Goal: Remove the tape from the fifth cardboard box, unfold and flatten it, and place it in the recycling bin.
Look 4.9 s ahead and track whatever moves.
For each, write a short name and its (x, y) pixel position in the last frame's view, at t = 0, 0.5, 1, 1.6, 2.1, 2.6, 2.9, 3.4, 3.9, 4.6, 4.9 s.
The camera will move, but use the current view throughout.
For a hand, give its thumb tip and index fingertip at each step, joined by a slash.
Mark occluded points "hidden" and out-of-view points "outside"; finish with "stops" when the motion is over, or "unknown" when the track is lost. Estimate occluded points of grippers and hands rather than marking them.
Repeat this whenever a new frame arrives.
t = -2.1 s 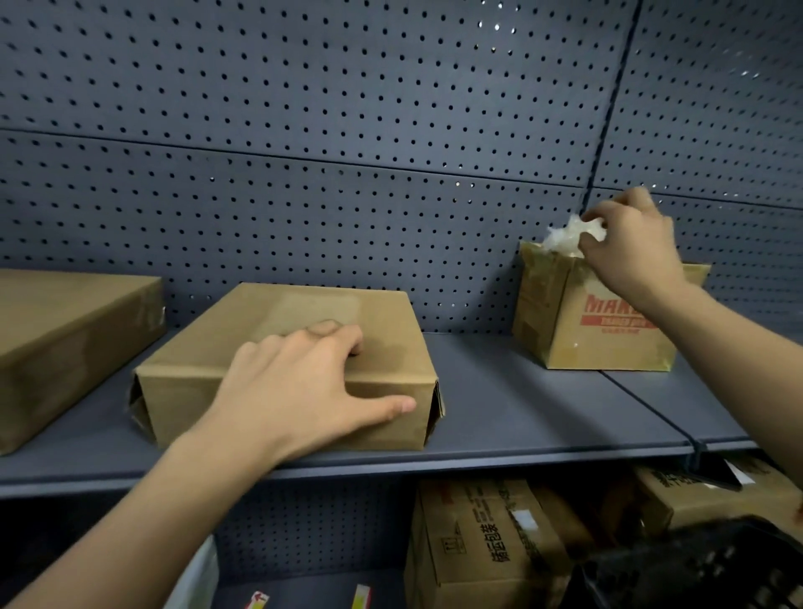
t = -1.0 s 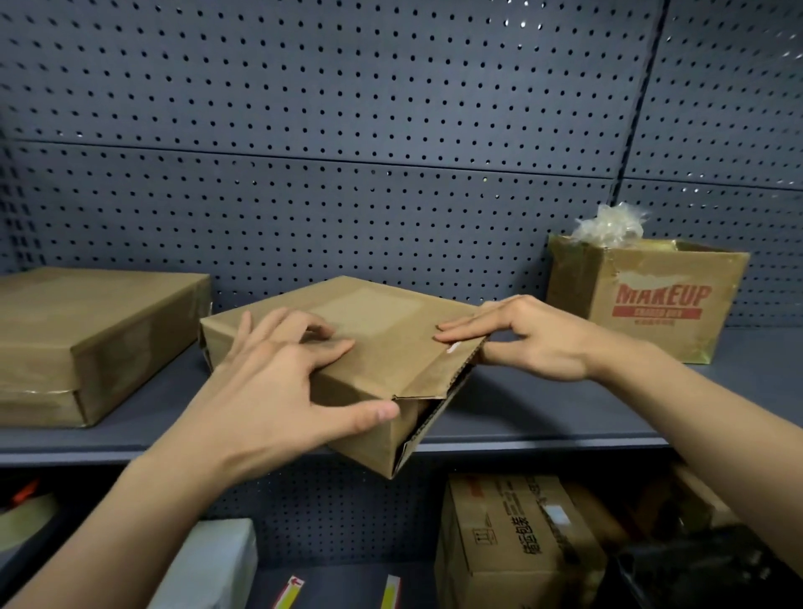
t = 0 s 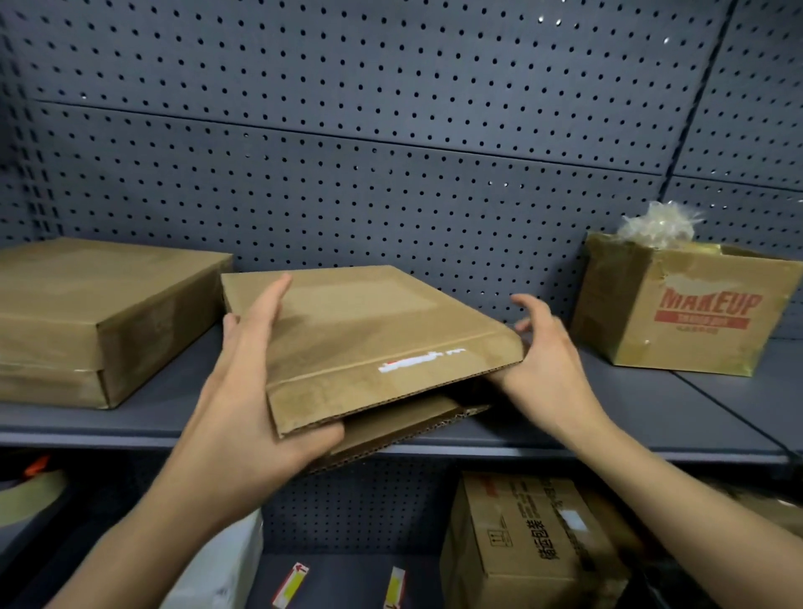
flat brown cardboard box with untaped flaps: (366, 352) (369, 361) (377, 352) (401, 361) (430, 357) (414, 341) (422, 350) (413, 362) (436, 354) (422, 348) (429, 358)
left hand: (346, 432)/(297, 272) (317, 365)/(301, 286) (355, 459)/(365, 329) (478, 423)/(455, 331) (352, 352)/(354, 325) (363, 373)/(381, 340) (427, 400)/(452, 366) (452, 475)/(481, 363) (416, 412)/(405, 340) (374, 385)/(356, 306) (364, 406)/(280, 243)
right hand: (469, 355)/(507, 292) (506, 359)/(481, 324) (548, 352)/(507, 319) (476, 309)/(453, 294) (475, 387)/(448, 318) (499, 354)/(472, 307) (552, 365)/(519, 320) (525, 323)/(497, 291) (554, 416)/(546, 330) (508, 406)/(528, 359) (563, 417)/(546, 349)

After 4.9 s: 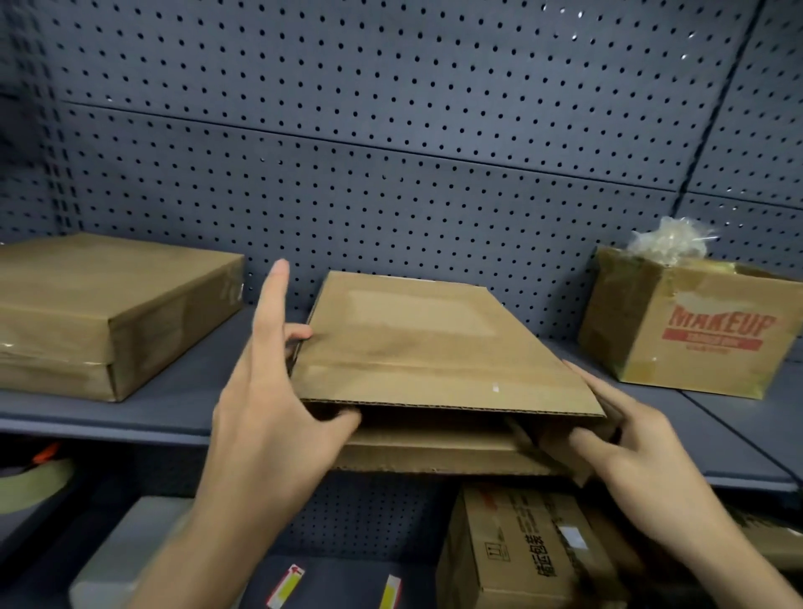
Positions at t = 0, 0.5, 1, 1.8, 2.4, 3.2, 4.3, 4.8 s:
flat brown cardboard box with untaped flaps: (429, 367) (457, 374) (450, 405) (434, 387) (437, 385) (441, 379) outside outside
left hand: (363, 412)/(286, 249) (339, 426)/(395, 366) (405, 444)/(423, 419) (401, 396)/(379, 357) (377, 377)/(385, 350) (384, 368)/(339, 335) outside outside
right hand: (563, 433)/(548, 363) (617, 457)/(588, 368) (592, 395)/(567, 379) (473, 395)/(464, 366) (470, 394)/(472, 364) (521, 374)/(544, 366) outside outside

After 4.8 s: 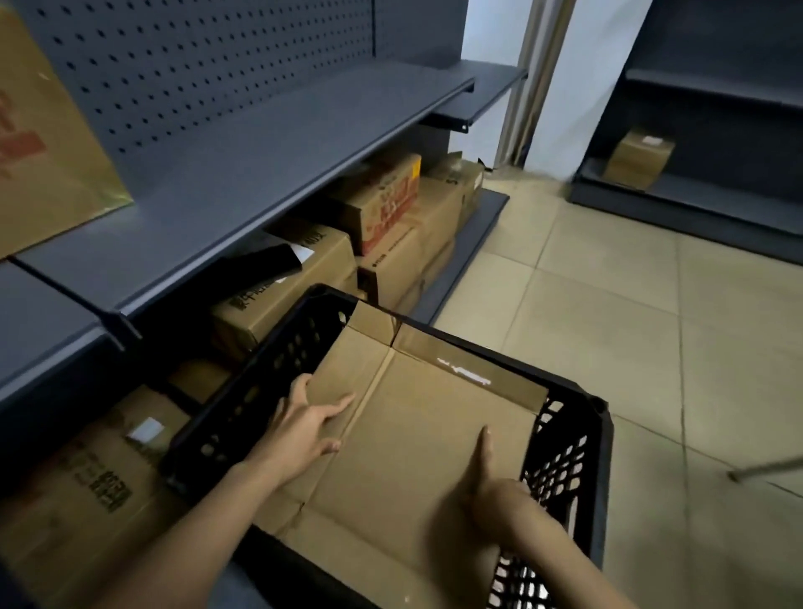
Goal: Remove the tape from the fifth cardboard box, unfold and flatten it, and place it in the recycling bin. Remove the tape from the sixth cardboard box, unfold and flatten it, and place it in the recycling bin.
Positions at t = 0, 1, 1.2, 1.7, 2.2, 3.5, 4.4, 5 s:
flat brown cardboard box with untaped flaps: (408, 458) (401, 475) (400, 481) (335, 507) (335, 507) hidden hidden hidden
left hand: (336, 442)/(350, 392) (319, 459)/(366, 428) (329, 455)/(370, 429) (308, 395)/(310, 382) outside unknown
right hand: (484, 494)/(494, 431) (470, 493)/(469, 461) (471, 492)/(467, 461) (367, 398)/(374, 393) outside unknown

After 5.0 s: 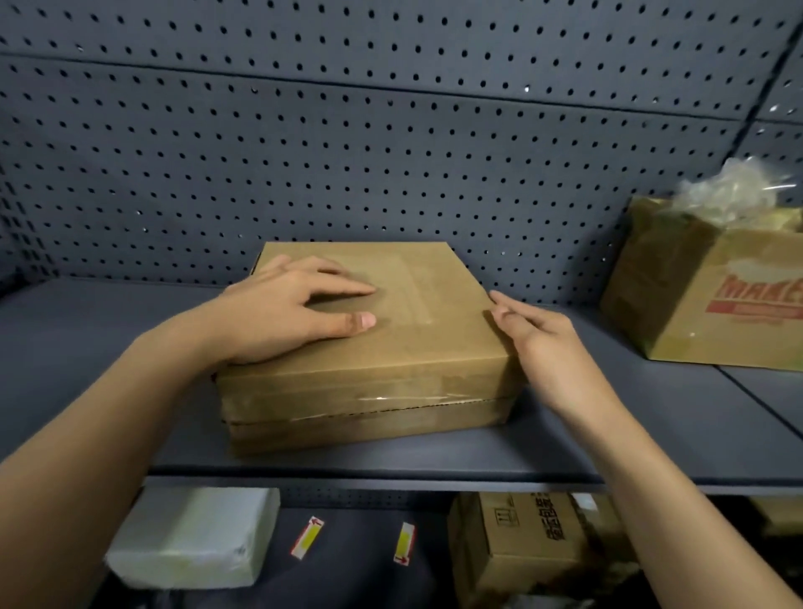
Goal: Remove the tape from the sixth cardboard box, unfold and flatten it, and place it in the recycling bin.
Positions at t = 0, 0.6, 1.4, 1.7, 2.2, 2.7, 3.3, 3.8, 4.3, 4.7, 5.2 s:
taped brown cardboard box: (370, 339) (316, 352) (364, 367) (352, 365) (353, 370) (350, 371) (351, 372) stops
left hand: (372, 317)/(383, 287) (412, 326)/(386, 289) (409, 379)/(429, 312) (404, 354)/(420, 312) (407, 352)/(423, 308) (381, 353)/(402, 301) (378, 355)/(400, 300) (388, 355)/(412, 309) (384, 360)/(414, 312) stops
right hand: (497, 303)/(483, 289) (433, 420)/(437, 369) (445, 405)/(446, 335) (392, 416)/(414, 352) (472, 386)/(500, 306) (469, 387)/(493, 319) (471, 391)/(494, 324) (482, 386)/(494, 326) (497, 380)/(499, 324) (478, 392)/(508, 327) (487, 384)/(494, 390)

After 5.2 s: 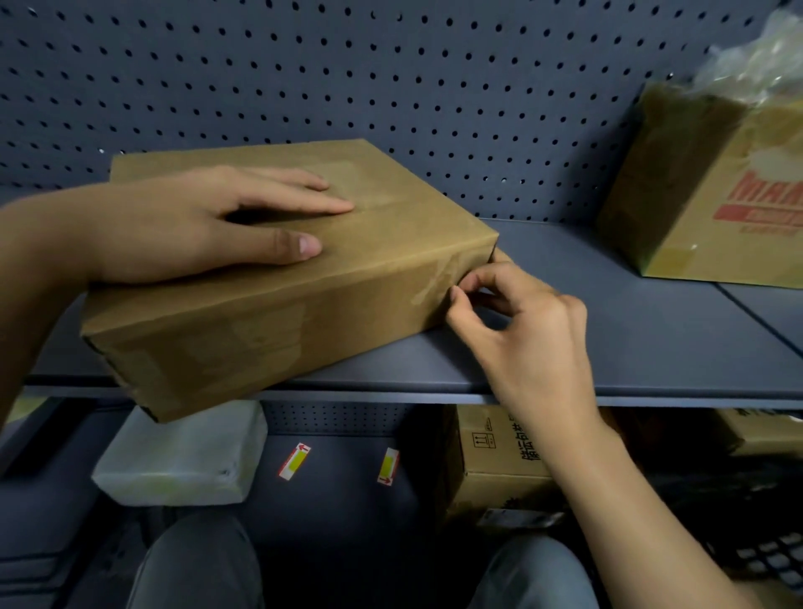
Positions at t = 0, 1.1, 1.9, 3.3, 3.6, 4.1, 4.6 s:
taped brown cardboard box: (286, 269) (284, 268) (274, 263) (212, 235) (204, 236) (157, 247) (104, 254)
strip of clear packing tape: (464, 284) (471, 284) (490, 285) (399, 315) (394, 310) (428, 265) (364, 303)
left hand: (312, 242)/(367, 199) (311, 244)/(365, 197) (296, 237)/(350, 196) (382, 267)/(385, 185) (377, 272)/(382, 188) (278, 313)/(361, 198) (175, 331)/(306, 216)
right hand: (455, 291)/(464, 298) (463, 283)/(473, 299) (499, 272)/(505, 291) (424, 310)/(440, 323) (411, 292)/(429, 304) (491, 250)/(493, 252) (437, 238)/(403, 259)

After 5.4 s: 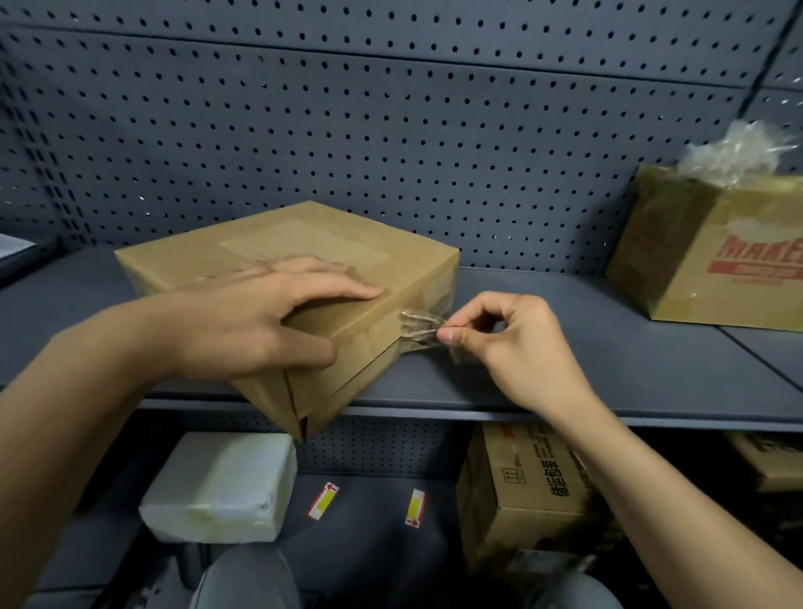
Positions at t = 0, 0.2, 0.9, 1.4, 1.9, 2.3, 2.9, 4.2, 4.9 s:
taped brown cardboard box: (295, 304) (303, 304) (311, 306) (312, 304) (302, 310) (308, 314) (302, 309) (310, 300) (289, 298)
strip of clear packing tape: (433, 331) (441, 330) (461, 326) (428, 326) (449, 319) (503, 308) (482, 332) (466, 343) (483, 332)
left hand: (335, 357)/(404, 280) (330, 366)/(407, 289) (364, 337)/(382, 295) (410, 338)/(389, 290) (362, 356)/(382, 275) (336, 374)/(387, 285) (360, 337)/(355, 288) (433, 365)/(437, 325) (385, 327)/(362, 321)
right hand: (436, 332)/(445, 338) (450, 328)/(461, 336) (477, 357)/(475, 315) (421, 330)/(425, 299) (453, 313)/(460, 316) (517, 295)/(515, 292) (486, 315)/(491, 303) (490, 322)/(485, 331) (501, 336)/(498, 329)

